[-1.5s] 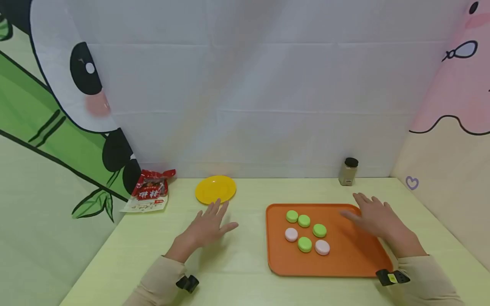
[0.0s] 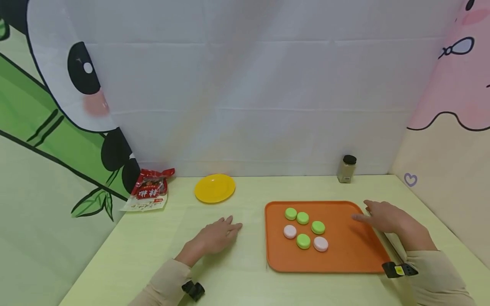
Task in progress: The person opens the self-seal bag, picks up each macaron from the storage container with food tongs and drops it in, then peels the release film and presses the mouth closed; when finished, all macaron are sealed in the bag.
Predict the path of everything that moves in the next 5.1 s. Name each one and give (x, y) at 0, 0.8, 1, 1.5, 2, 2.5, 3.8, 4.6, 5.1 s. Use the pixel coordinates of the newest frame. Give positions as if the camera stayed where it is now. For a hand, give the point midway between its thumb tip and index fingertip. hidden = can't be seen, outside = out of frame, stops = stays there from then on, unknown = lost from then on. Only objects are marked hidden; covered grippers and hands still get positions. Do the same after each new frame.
left hand: (233, 227) (234, 227) (233, 223) (232, 217) (233, 219) (231, 218) (229, 226) stops
right hand: (351, 209) (348, 211) (352, 209) (372, 228) (386, 238) stops

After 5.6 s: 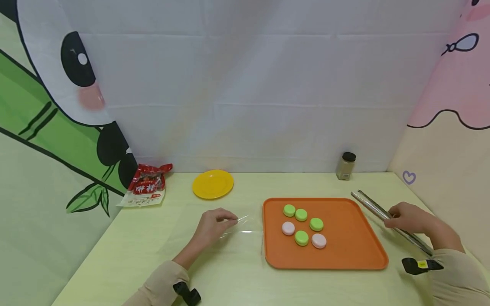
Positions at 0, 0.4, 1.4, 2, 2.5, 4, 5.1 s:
metal food tongs: (392, 222) (370, 218) (339, 217) (289, 219) (286, 224) (253, 219) (269, 219)
green macaron: (316, 224) (316, 224) (292, 214) (244, 217) (243, 224) (208, 218) (200, 218)
right hand: (376, 223) (359, 219) (325, 219) (276, 226) (274, 230) (239, 227) (261, 224)

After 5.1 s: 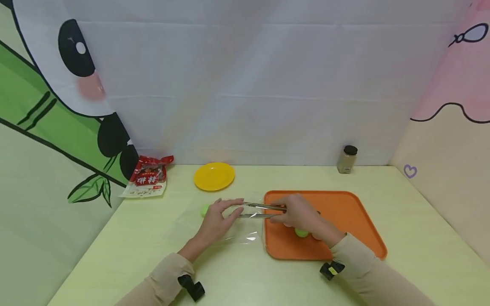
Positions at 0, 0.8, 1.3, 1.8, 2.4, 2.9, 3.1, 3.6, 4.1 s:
metal food tongs: (269, 211) (268, 208) (281, 204) (338, 204) (344, 208) (318, 206) (299, 207) (287, 210) (268, 213)
green macaron: (302, 207) (302, 207) (302, 207) (302, 207) (301, 208) (276, 205) (257, 206) (246, 210) hidden
right hand: (262, 215) (258, 211) (268, 209) (328, 207) (335, 211) (309, 208) (289, 211) (275, 216) (260, 219)

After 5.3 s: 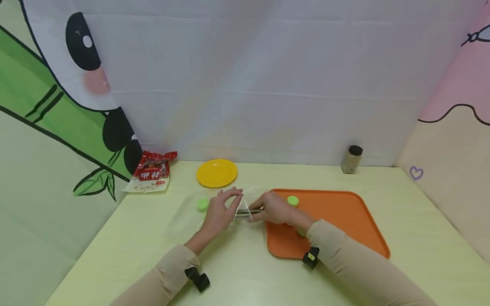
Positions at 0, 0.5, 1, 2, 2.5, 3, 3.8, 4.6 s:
metal food tongs: (252, 212) (244, 211) (264, 206) (335, 205) (334, 205) (331, 201) (278, 202) (263, 202)
green macaron: (292, 201) (292, 201) (292, 201) (292, 201) (292, 202) (291, 198) hidden (228, 201)
right hand: (241, 216) (233, 217) (252, 209) (326, 209) (324, 209) (321, 205) (265, 208) (257, 211)

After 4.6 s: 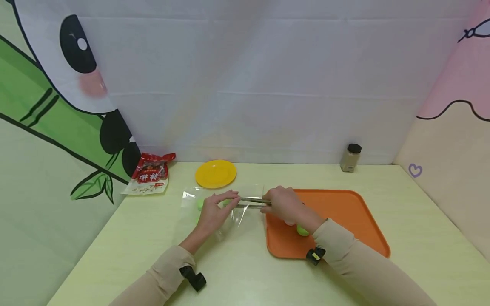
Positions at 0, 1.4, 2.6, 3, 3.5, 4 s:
metal food tongs: (262, 202) (251, 202) (344, 214) (358, 228) (358, 219) (314, 210)
pale pink macaron: (320, 232) (320, 232) (320, 232) (321, 232) (321, 220) (275, 207)
right hand: (257, 211) (240, 208) (340, 220) (353, 229) (352, 222) (307, 216)

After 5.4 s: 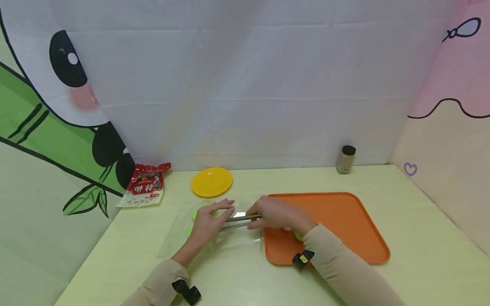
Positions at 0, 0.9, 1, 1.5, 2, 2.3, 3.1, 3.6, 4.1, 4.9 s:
metal food tongs: (252, 220) (256, 220) (262, 218) (302, 206) (333, 213) (341, 217) (343, 219) (331, 211) (306, 212) (271, 212)
green macaron: (299, 236) (299, 236) (299, 236) (299, 236) (299, 236) (299, 236) (300, 227) (285, 212) (262, 214) hidden
right hand: (244, 227) (246, 226) (254, 225) (299, 216) (328, 215) (337, 220) (338, 220) (324, 213) (300, 214) (265, 216)

